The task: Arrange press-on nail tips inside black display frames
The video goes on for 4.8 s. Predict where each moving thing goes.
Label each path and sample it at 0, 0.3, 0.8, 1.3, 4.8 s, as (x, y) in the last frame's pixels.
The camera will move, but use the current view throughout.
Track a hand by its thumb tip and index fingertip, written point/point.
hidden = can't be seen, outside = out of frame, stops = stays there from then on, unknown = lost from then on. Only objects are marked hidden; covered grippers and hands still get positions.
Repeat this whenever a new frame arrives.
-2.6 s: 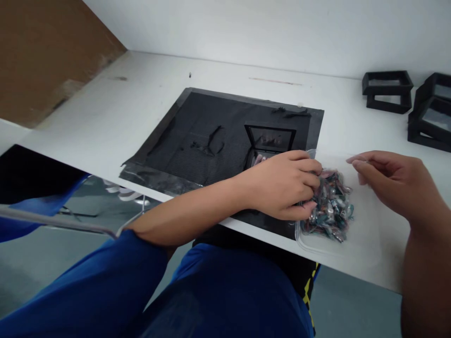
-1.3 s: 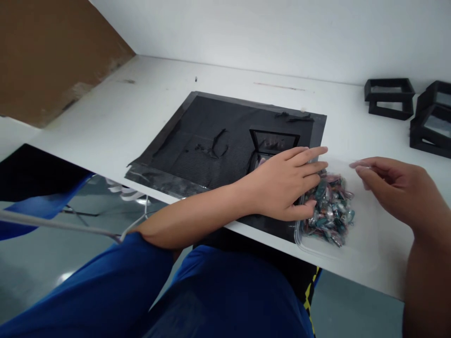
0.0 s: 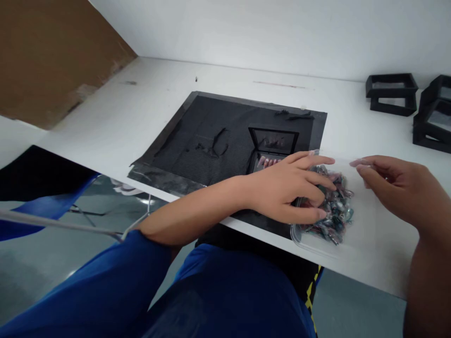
pink press-on nail tip: hidden hidden (295, 225) (300, 234) hidden
left hand: (321, 216)/(309, 216) (319, 247)/(292, 224) (297, 252)/(287, 227) (301, 251)/(290, 237) (259, 186)/(255, 178)

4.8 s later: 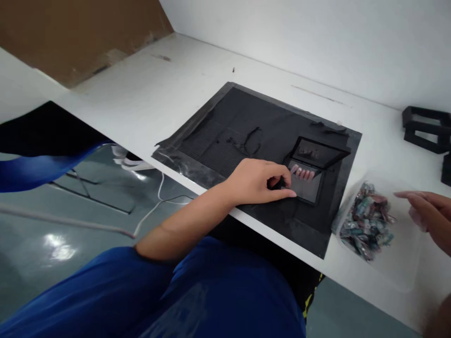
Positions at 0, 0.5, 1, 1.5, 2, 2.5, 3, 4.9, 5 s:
clear plastic tub of nail tips: (381, 228) (381, 228) (378, 257) (379, 254) (382, 255) (384, 257) stops
left hand: (295, 194)/(287, 184) (294, 182)/(290, 181) (378, 234)/(369, 216) (372, 247)/(352, 220) (376, 251)/(351, 230) (375, 254)/(357, 234) (371, 250)/(362, 236) unknown

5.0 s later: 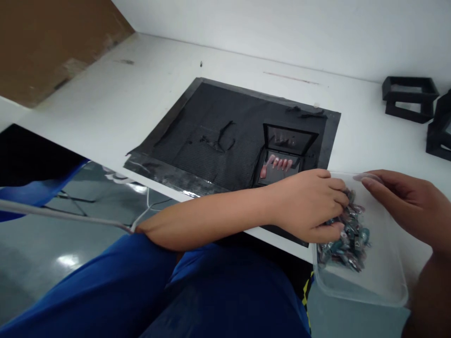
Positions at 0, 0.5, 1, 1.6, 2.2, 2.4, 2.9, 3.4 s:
left hand: (344, 230)/(330, 219) (347, 230)/(331, 222) (347, 224)/(329, 218) (346, 239)/(319, 224) (352, 226)/(367, 225) (353, 239)/(367, 241) (360, 241)/(365, 233) (345, 231)/(328, 220)

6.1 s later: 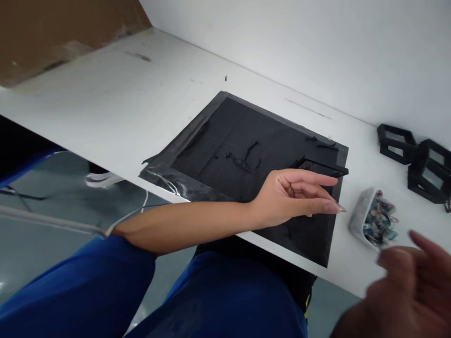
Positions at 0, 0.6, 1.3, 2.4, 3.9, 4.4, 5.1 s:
glittery press-on nail tip: (341, 208) (340, 241) (340, 238) (292, 206) (287, 206) (293, 202) hidden
left hand: (337, 215)/(339, 185) (341, 246)/(343, 219) (343, 251)/(352, 215) (315, 181)/(321, 183) (322, 195)/(328, 197) (322, 191)/(328, 196) (307, 195)/(323, 199)

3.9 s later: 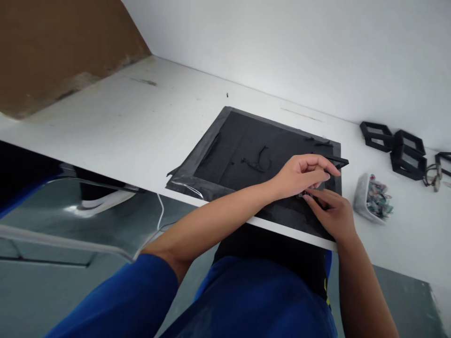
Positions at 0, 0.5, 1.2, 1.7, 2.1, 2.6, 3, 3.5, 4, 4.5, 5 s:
glittery press-on nail tip: (301, 195) (305, 192) hidden hidden hidden hidden hidden hidden (309, 189) stops
glossy nude press-on nail tip: hidden hidden hidden (371, 194) (397, 188) (380, 206) (356, 204) (350, 198) (345, 194) (338, 193) (348, 199)
left hand: (332, 175)/(337, 177) (332, 173)/(336, 177) (323, 175)/(335, 177) (318, 174)/(334, 174) (324, 181)/(340, 182) (335, 194)/(344, 196) (345, 208)/(354, 194) (341, 201)/(348, 198) (343, 191)/(352, 194) (337, 191)/(341, 195) (338, 198)/(346, 199)
right hand: (308, 196)/(305, 191) (309, 194)/(309, 188) (399, 205)/(406, 195) (371, 198)/(380, 196) (394, 194)/(397, 189) (388, 214)/(377, 210) (361, 208)/(353, 206) (349, 203)/(343, 197) (342, 203)/(344, 194) (332, 205)/(335, 200) (349, 201)/(337, 197)

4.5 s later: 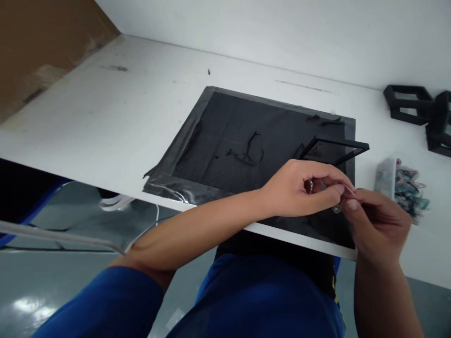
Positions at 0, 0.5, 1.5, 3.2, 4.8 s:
glossy nude press-on nail tip: (350, 192) (364, 201) hidden hidden (336, 179)
left hand: (347, 192)/(354, 196) (349, 202)/(361, 201) (318, 177)/(343, 172) (324, 178)/(337, 179) (333, 169)/(337, 168)
right hand: (340, 206)/(345, 200) (365, 204)/(348, 197) (321, 198)/(322, 185) (323, 195)/(320, 187) unknown

